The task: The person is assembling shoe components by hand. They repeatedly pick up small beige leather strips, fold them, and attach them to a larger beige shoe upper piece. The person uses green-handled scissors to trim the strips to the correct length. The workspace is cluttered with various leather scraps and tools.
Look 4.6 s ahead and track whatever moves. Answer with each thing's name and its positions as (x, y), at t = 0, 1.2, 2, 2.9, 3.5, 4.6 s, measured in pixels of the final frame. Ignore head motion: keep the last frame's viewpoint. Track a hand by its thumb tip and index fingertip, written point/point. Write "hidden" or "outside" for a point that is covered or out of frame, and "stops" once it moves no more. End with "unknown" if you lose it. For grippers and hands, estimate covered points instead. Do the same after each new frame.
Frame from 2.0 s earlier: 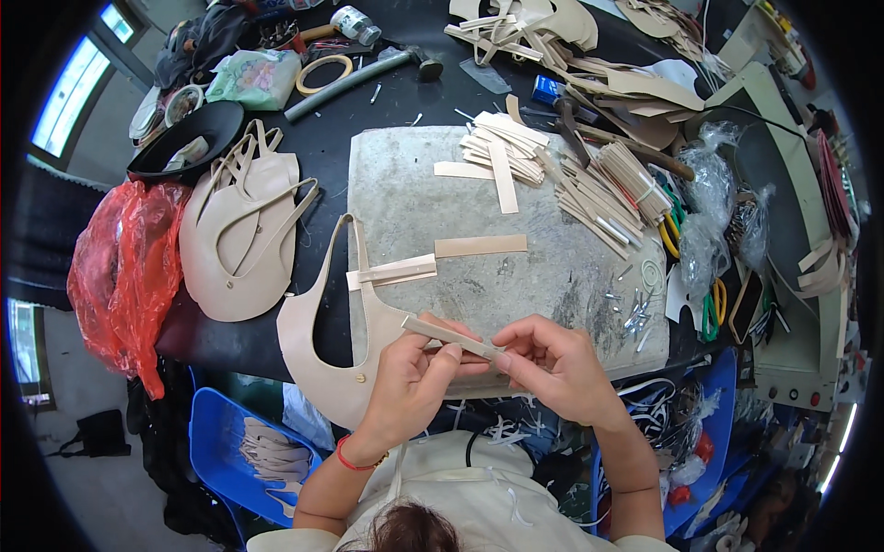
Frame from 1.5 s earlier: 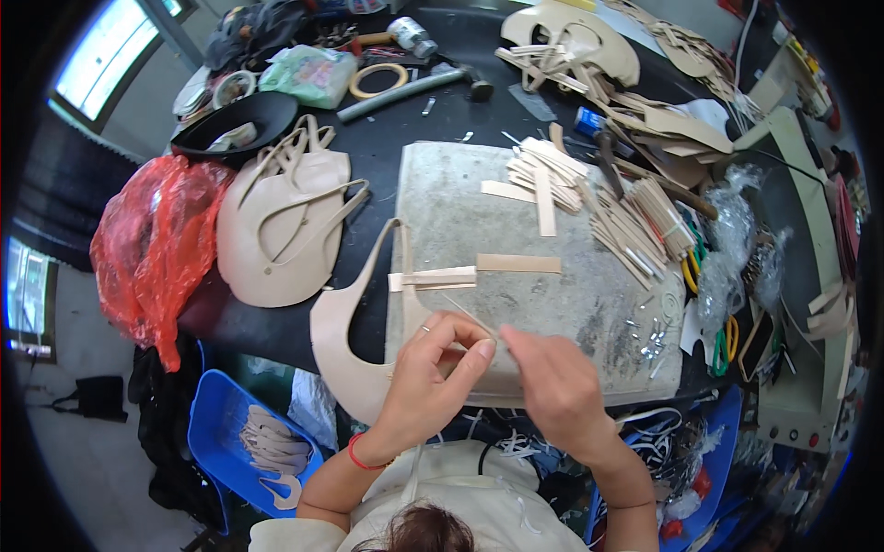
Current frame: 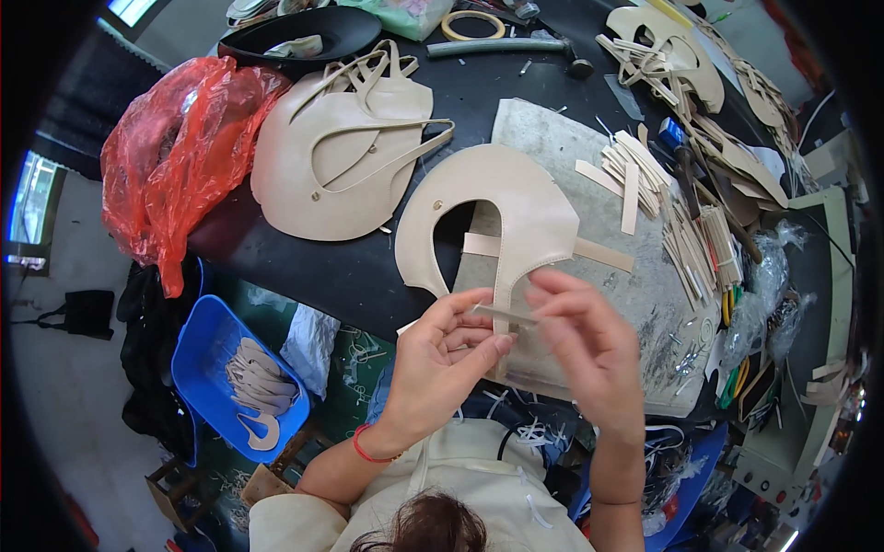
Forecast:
beige slingback shoe upper: (490, 182) (493, 194) (492, 196) (491, 128) (607, 98) (683, 65)
narrow beige leather strip: (508, 315) (514, 345) (514, 344) (524, 251) (634, 227) hidden
left hand: (506, 345)/(487, 287) (478, 352)/(488, 334) (486, 347)/(490, 340) (505, 244)/(487, 238) (614, 221)/(603, 201) (581, 334)/(587, 329)
right hand: (539, 331)/(534, 312) (504, 348)/(507, 339) (523, 351)/(524, 332) (555, 251)/(564, 236) (679, 317)/(682, 316) (592, 350)/(606, 328)

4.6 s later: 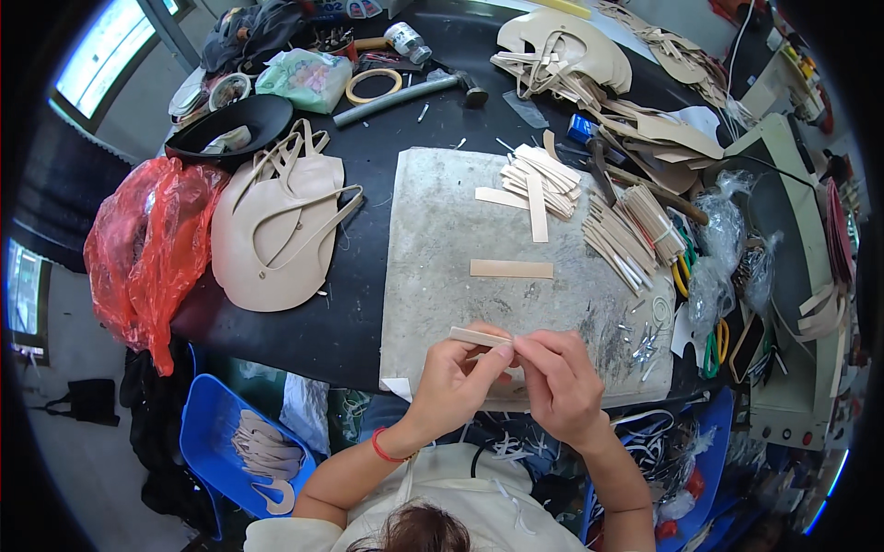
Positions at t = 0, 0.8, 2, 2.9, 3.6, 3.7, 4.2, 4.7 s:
beige slingback shoe upper: (271, 262) (271, 262) (271, 262) (271, 262) (271, 262) (271, 262) (271, 262) (287, 302)
narrow beige leather strip: (483, 338) (435, 322) (489, 336) (488, 342) (493, 345) (491, 346) (475, 330) (503, 335)
left hand: (505, 348)/(515, 342) (439, 330)/(447, 334) (491, 341)/(504, 330) (474, 327)/(492, 331) (480, 334)/(497, 335) (482, 336)/(499, 338) (459, 316)/(481, 322) (345, 294)/(340, 273)
right hand: (523, 360)/(521, 338) (526, 389)/(521, 370) (522, 364)/(524, 336) (628, 336)/(627, 323) (536, 379)/(539, 356) (534, 377)/(537, 354) (534, 368)/(546, 333) (522, 354)/(513, 340)

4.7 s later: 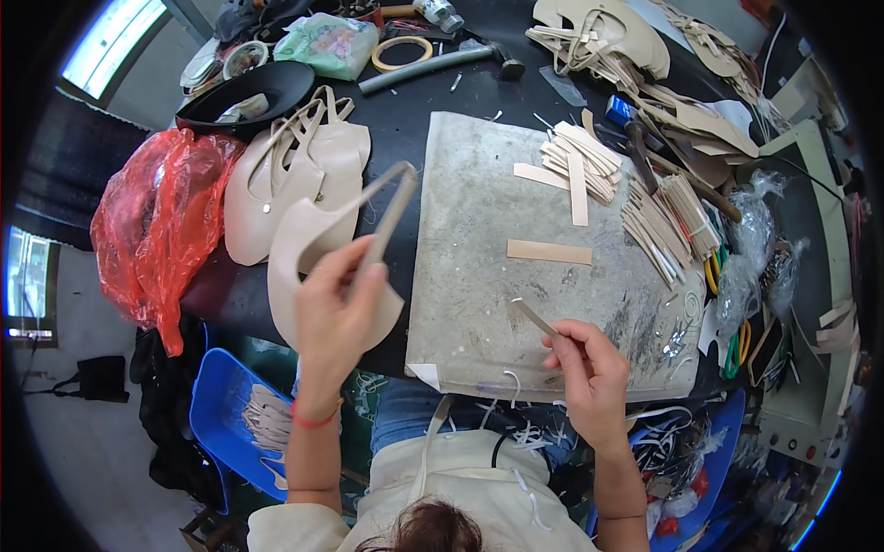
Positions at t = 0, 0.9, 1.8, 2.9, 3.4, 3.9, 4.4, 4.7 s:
beige slingback shoe upper: (307, 276) (420, 332) (416, 342) (475, 349) (435, 358) (433, 376) (431, 353) (429, 352)
narrow beige leather strip: (539, 322) (501, 345) (528, 361) (533, 232) (463, 252) (466, 285) (565, 312) (557, 314)
wide beige leather strip: (550, 253) (550, 253) (550, 253) (538, 254) (539, 252) (540, 312) (561, 319) (555, 322)
left hand: (372, 271)/(367, 247) (488, 355)/(492, 315) (496, 361)/(502, 345) (499, 229)/(499, 231) (418, 248)/(426, 247) (425, 278)/(431, 276) (541, 313)/(534, 304) (544, 313)/(533, 304)
right hand: (558, 343)/(550, 328) (526, 355)/(523, 343) (530, 369)/(535, 346) (583, 260)/(589, 244) (573, 265)/(580, 250) (582, 339)/(576, 318) (589, 316)/(591, 307) (583, 317)/(592, 311)

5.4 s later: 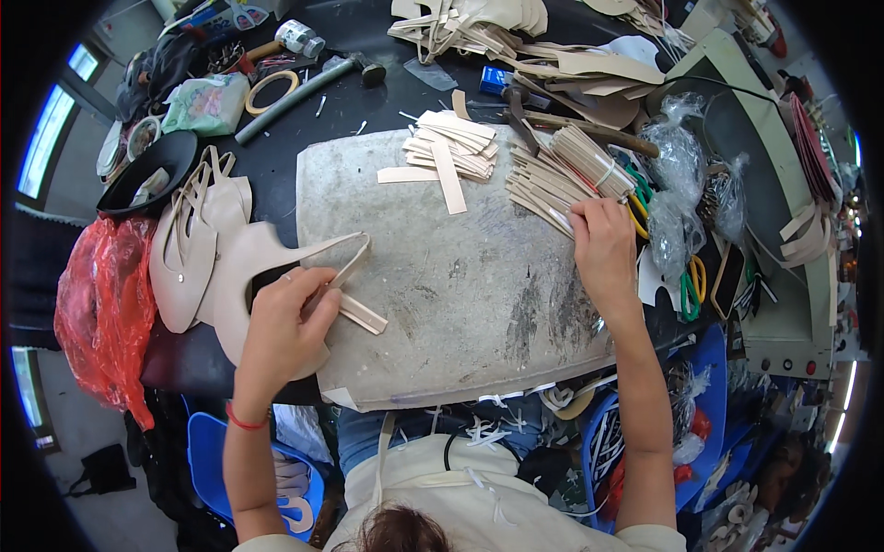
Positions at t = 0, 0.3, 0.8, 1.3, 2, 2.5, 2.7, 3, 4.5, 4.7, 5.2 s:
beige slingback shoe upper: (242, 297) (246, 321) (246, 321) (246, 321) (246, 321) (246, 321) (246, 321) (246, 321) (227, 290) (276, 184) (352, 235)
wide beige leather strip: (359, 317) (347, 296) (347, 296) (347, 296) (347, 296) (347, 296) (347, 296) (347, 296) (345, 316) (334, 337) (313, 381)
narrow beige leather strip: hidden (462, 286) (437, 343) (423, 349) (367, 315) (417, 337) (418, 335) (422, 339) (455, 304) (490, 303) (393, 319)
left hand: (328, 297)/(328, 277) (430, 351)/(432, 326) (447, 356)/(446, 346) (441, 360)/(450, 352) (359, 320)/(373, 305) (406, 342)/(423, 330) (412, 341)/(428, 333) (422, 351)/(434, 343) (301, 275)/(278, 259) (324, 314)/(296, 284) (391, 382)/(378, 345)
right hand: (575, 216)/(579, 212) (512, 287)/(512, 274) (470, 358)/(464, 343) (465, 355)/(461, 343) (508, 418)/(492, 412) (589, 276)/(582, 259) (503, 357)/(496, 339) (465, 366)/(466, 350) (485, 322)/(480, 314) (507, 322)/(501, 311) (421, 330)/(413, 325)

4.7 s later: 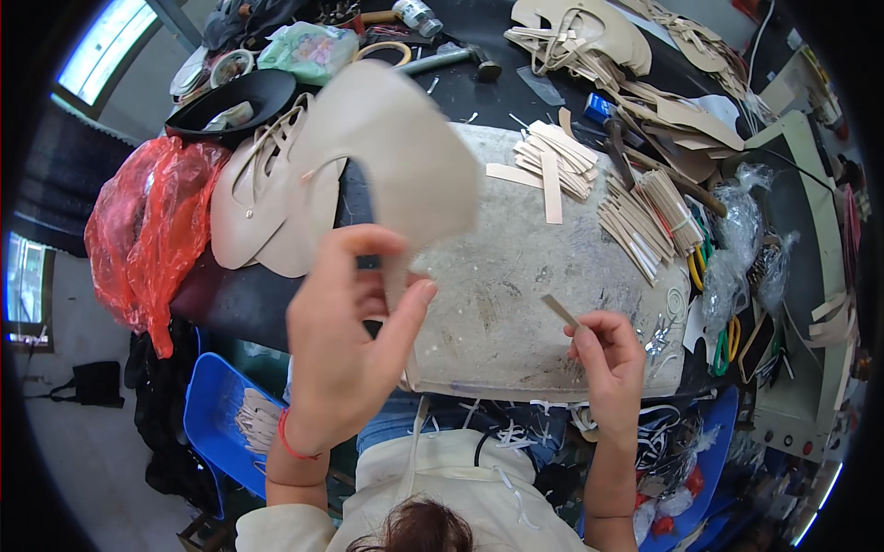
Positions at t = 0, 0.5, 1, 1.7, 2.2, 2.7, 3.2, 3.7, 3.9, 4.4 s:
beige slingback shoe upper: (394, 145) (444, 217) (444, 216) (448, 215) (455, 222) (454, 226) (456, 223) (395, 206) (402, 219) (400, 216)
wide beige leather strip: (409, 312) (369, 351) (369, 353) (373, 353) (385, 351) (397, 348) (389, 352) hidden hidden hidden
narrow beige leather strip: (562, 312) (472, 307) (462, 355) (460, 361) (465, 366) (485, 371) (466, 364) (439, 339) (435, 343) (431, 337)
left hand: (418, 285)/(393, 249) (451, 368)/(444, 329) (445, 365)/(448, 331) (444, 364)/(453, 333) (431, 357)/(445, 338) (447, 372)/(452, 356) (450, 366)/(454, 356) (402, 350)/(404, 338) (398, 350)/(402, 340) (392, 343)/(398, 332)
right hand: (575, 333)/(571, 321) (499, 323)/(490, 317) (474, 359)/(475, 349) (462, 366)/(458, 353) (468, 370)/(461, 362) (470, 373)/(488, 357) (477, 374)/(483, 353) (588, 168)/(589, 157) (572, 154)/(575, 144) (614, 138)/(607, 118)

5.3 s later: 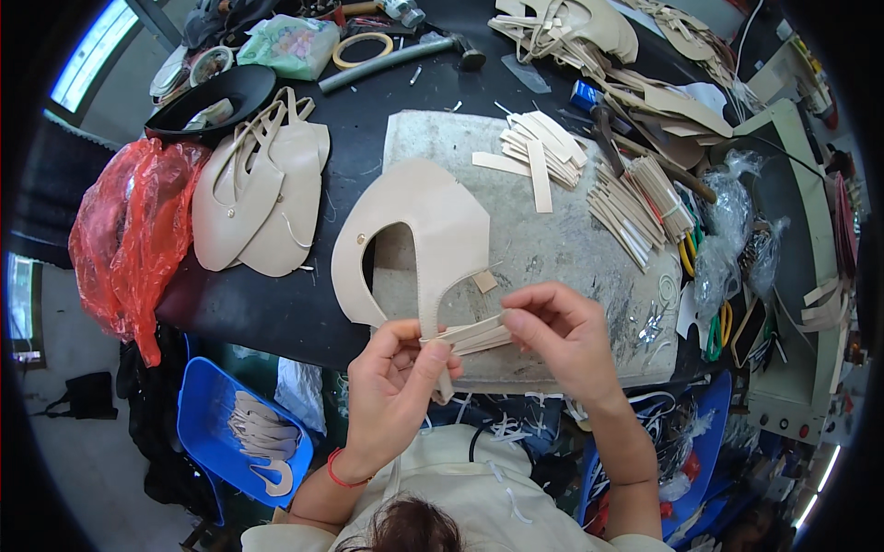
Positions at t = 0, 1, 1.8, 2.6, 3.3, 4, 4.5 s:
beige slingback shoe upper: (417, 207) (423, 213) (582, 24) stops
narrow beige leather strip: (463, 328) (486, 328) hidden hidden hidden hidden hidden
wide beige leather strip: (485, 282) (485, 282) (485, 282) (500, 267) (477, 281) stops
small bunch of wide beige strips: (479, 339) (504, 333) (492, 331) (477, 329) stops
narrow beige strip with white backing: hidden hidden hidden (621, 241) (497, 345) (505, 340) (463, 316)
left hand: (440, 345)/(442, 331) (462, 346)/(447, 328) (486, 364)/(516, 335) (455, 282)/(474, 270) (506, 360)/(510, 345) (503, 349)/(507, 340) (448, 308)/(465, 301)
right hand: (508, 320)/(503, 305) (602, 297)/(609, 296) (639, 264)/(639, 258) (637, 248)/(641, 239) (535, 364)/(538, 343) (567, 339)/(565, 330) (636, 359)/(638, 347)

